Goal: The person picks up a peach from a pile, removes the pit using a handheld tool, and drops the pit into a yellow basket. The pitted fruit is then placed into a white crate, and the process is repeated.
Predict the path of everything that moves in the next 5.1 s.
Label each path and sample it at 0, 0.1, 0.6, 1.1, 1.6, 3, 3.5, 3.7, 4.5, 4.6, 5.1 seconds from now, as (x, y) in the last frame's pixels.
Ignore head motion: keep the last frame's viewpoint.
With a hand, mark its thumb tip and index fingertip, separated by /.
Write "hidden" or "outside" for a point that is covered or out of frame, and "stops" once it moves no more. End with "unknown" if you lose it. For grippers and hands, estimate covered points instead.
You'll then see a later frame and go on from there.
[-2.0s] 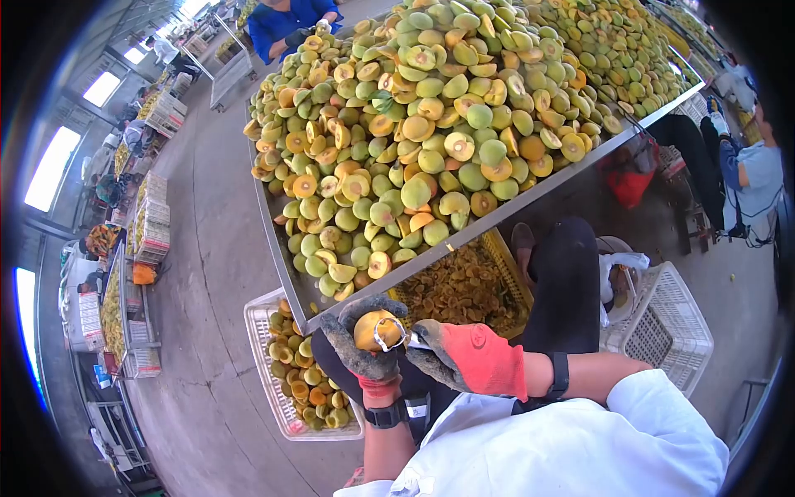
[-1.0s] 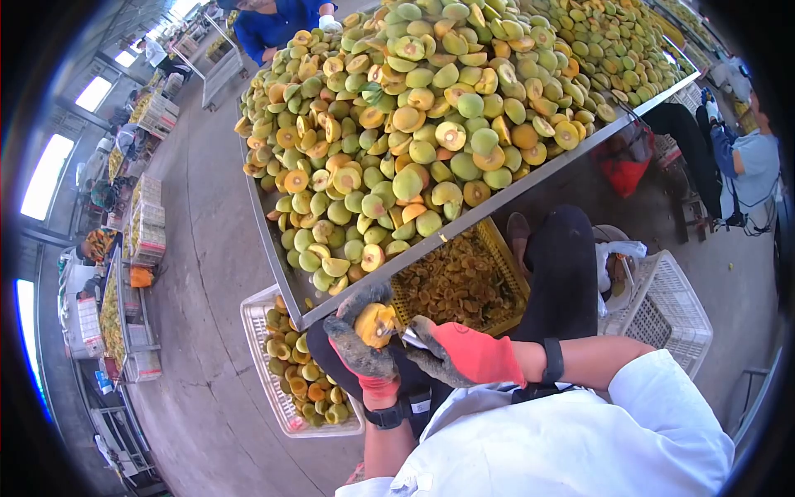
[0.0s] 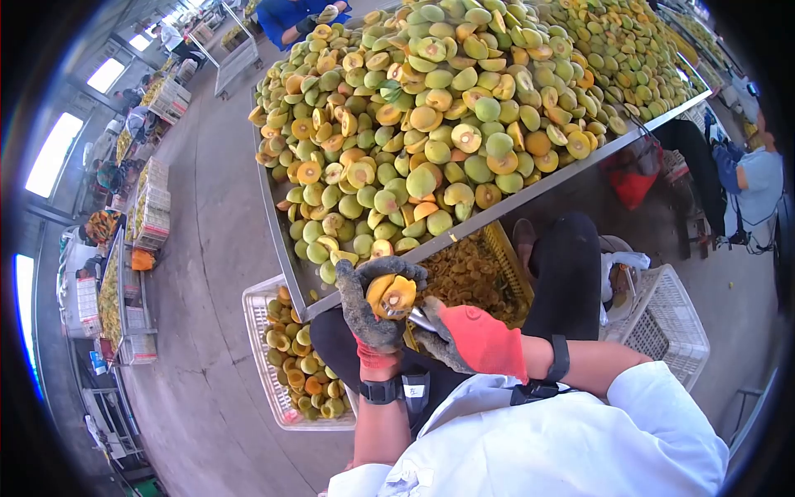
metal pitting tool: (417, 316) (418, 307) (418, 313) (416, 320) (416, 316) (438, 300) (448, 282) (457, 256) (448, 214) (448, 212) (444, 208)
orange peach half: (391, 296) (389, 298) (395, 302) (395, 297) (397, 294) (382, 284) (328, 308) (264, 355) hidden hidden hidden
yellow-orange peach half: (308, 173) (308, 173) (308, 173) (308, 173) (308, 173) (308, 173) (308, 173) (308, 173) (305, 167) (307, 164) (287, 183)
left hand: (336, 277)/(396, 268) (337, 277)/(393, 267) (354, 275)/(392, 270) (353, 270)/(399, 281) (356, 266)/(394, 278) (351, 275)/(380, 258) (277, 309)/(312, 283) (232, 357)/(252, 336) (309, 176)/(290, 177) (318, 177)/(295, 173) (300, 204)/(291, 192)
right hand: (422, 339)/(421, 320) (430, 328)/(427, 317) (421, 337)/(423, 337) (425, 314)/(417, 338) (424, 320)/(413, 332) (446, 325)/(447, 321) (453, 301)/(451, 300) (463, 267)/(457, 274) (455, 224)/(455, 218) stops

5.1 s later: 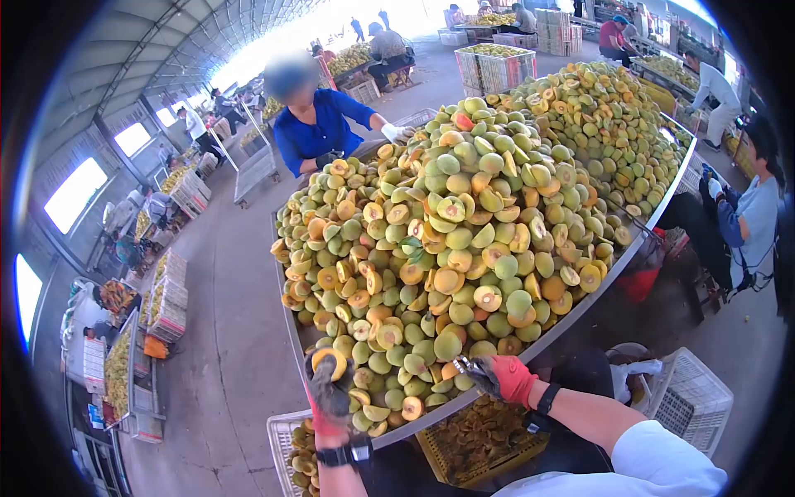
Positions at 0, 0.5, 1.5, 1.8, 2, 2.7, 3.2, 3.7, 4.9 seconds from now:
metal pitting tool: (470, 369) (470, 363) (453, 457) (453, 459) (452, 459) (453, 461) (465, 464) (452, 463) (452, 473)
yellow-orange peach half: (328, 364) (414, 481) (450, 475) (448, 475) (449, 476) (448, 479) (456, 482) (443, 480) (443, 488)
left hand: (335, 370)/(325, 355) (384, 454)/(388, 437) (392, 447)/(430, 433) (393, 454)/(430, 435) (393, 457)/(424, 436) (388, 446)/(435, 441) (407, 444)/(441, 446) (397, 453)/(450, 451) (400, 474)/(420, 454)
right hand: (479, 380)/(480, 372) (481, 375)/(483, 368) (474, 466)/(468, 455) (473, 469)/(467, 459) (472, 469)/(466, 460) (480, 463)/(472, 451) (488, 458)/(485, 446) (482, 464)/(473, 450) (459, 468)/(462, 485)

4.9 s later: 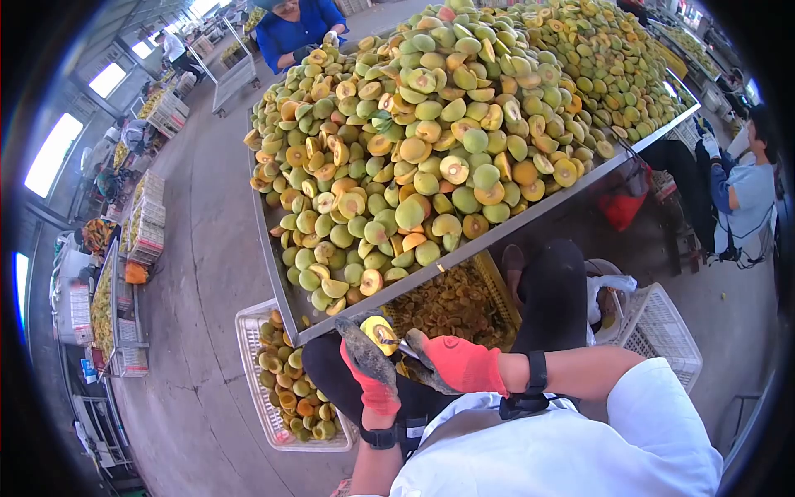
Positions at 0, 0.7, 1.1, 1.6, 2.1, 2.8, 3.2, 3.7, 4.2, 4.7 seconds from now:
left hand: (346, 339)/(370, 321) (337, 316)/(374, 307) (333, 319)/(375, 301) (335, 309)/(383, 313) (354, 293)/(397, 315) (362, 285)/(402, 311) (353, 289)/(400, 307) (371, 281)/(407, 317) (354, 295)/(401, 314) (337, 310)/(384, 308)
right hand: (411, 341)/(417, 367) (415, 344)/(414, 354) (408, 358)/(403, 346) (408, 348)/(406, 363) (413, 338)/(415, 370) (411, 371)/(410, 367) (410, 365)/(405, 362) (410, 372)/(410, 367) (404, 373)/(402, 369) (401, 373)/(395, 372)

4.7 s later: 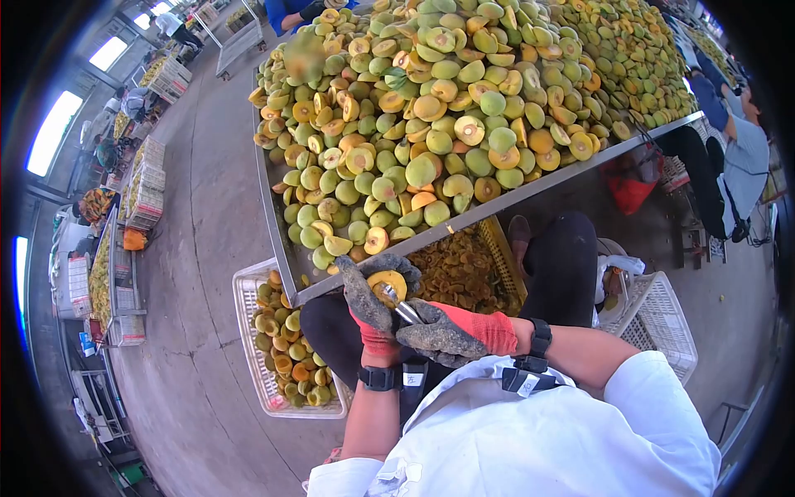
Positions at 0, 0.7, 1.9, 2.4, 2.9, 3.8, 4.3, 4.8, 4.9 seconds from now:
metal pitting tool: (404, 309) (404, 306) (408, 304) (408, 307) (445, 287) (419, 279) (441, 248) (457, 217) (457, 221)
yellow-orange peach half: (386, 288) (390, 284) (395, 280) (396, 283) (376, 270) (404, 264) (383, 254) stops
left hand: (341, 265)/(392, 266) (352, 251)/(398, 264) (357, 248)/(399, 257) (357, 250)/(410, 264) (335, 257)/(376, 242) (356, 265)/(400, 242) (341, 253)/(372, 226) (355, 252)/(389, 237) (351, 252)/(387, 236)
right hand: (407, 337)/(400, 335) (404, 324)/(398, 332) (415, 314)/(410, 310) (409, 341)/(402, 336) (443, 316)/(446, 300) (416, 296)/(418, 273) (431, 265)/(432, 263) (457, 236)/(441, 246) (459, 239)/(444, 250)

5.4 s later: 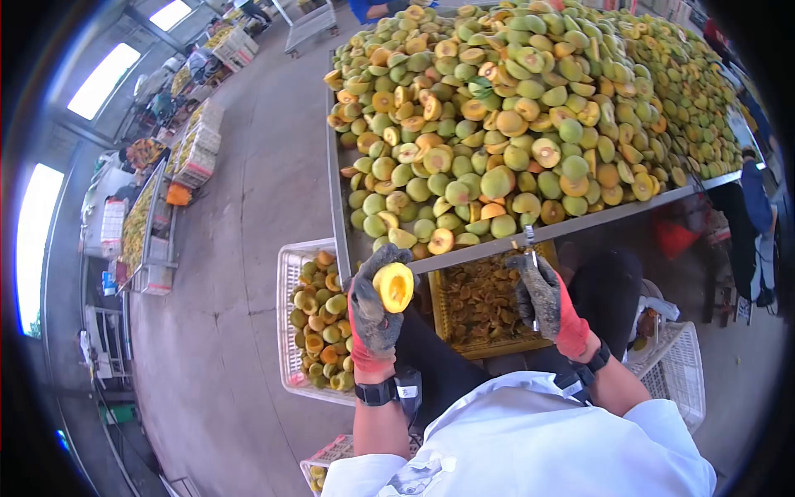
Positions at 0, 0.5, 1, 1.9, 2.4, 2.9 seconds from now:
metal pitting tool: (532, 248) (529, 246) (534, 251) (471, 296) (471, 313) (469, 316)
green peach half: (375, 226) (375, 226) (368, 223) (450, 278) (447, 284) (452, 288)
left hand: (368, 285)/(391, 249) (293, 308)/(288, 294) (370, 217)/(359, 212) (409, 249)/(455, 257) (425, 269)/(447, 258) (419, 251)/(464, 269)
right hand: (526, 264)/(512, 266) (522, 257)/(520, 268) (525, 264)/(525, 271) (479, 317)/(481, 310) (470, 335)/(470, 322) (468, 339)/(462, 330)

